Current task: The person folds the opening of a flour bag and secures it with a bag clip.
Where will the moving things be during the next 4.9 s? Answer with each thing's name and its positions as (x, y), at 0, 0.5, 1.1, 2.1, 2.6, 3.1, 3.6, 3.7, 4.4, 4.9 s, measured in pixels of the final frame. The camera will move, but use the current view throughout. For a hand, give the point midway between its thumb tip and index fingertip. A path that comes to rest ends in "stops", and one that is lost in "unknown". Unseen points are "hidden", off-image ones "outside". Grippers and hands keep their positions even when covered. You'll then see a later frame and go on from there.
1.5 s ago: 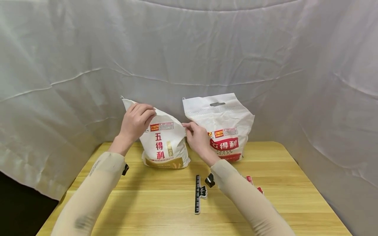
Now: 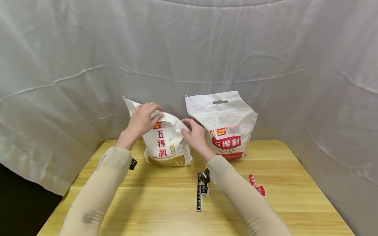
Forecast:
right hand: (183, 125) (184, 125) (185, 126) (186, 128) (192, 136) (199, 153) (205, 165) (205, 168) (206, 185) (207, 189)

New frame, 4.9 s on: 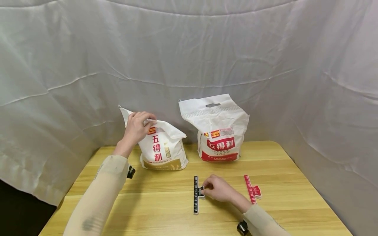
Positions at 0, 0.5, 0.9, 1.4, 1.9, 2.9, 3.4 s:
black bag clip: (197, 194) (197, 191) (197, 188) (195, 184) (195, 171) (189, 148) (185, 138)
right hand: (203, 191) (203, 187) (202, 184) (201, 178) (201, 169) (196, 146) (191, 136)

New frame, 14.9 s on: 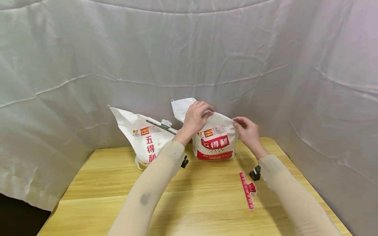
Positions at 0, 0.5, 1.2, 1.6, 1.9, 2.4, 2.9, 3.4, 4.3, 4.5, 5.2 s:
right hand: (234, 121) (234, 121) (238, 125) (242, 134) (244, 143) (246, 162) (249, 177) (252, 184) (252, 187) (253, 186) (252, 176)

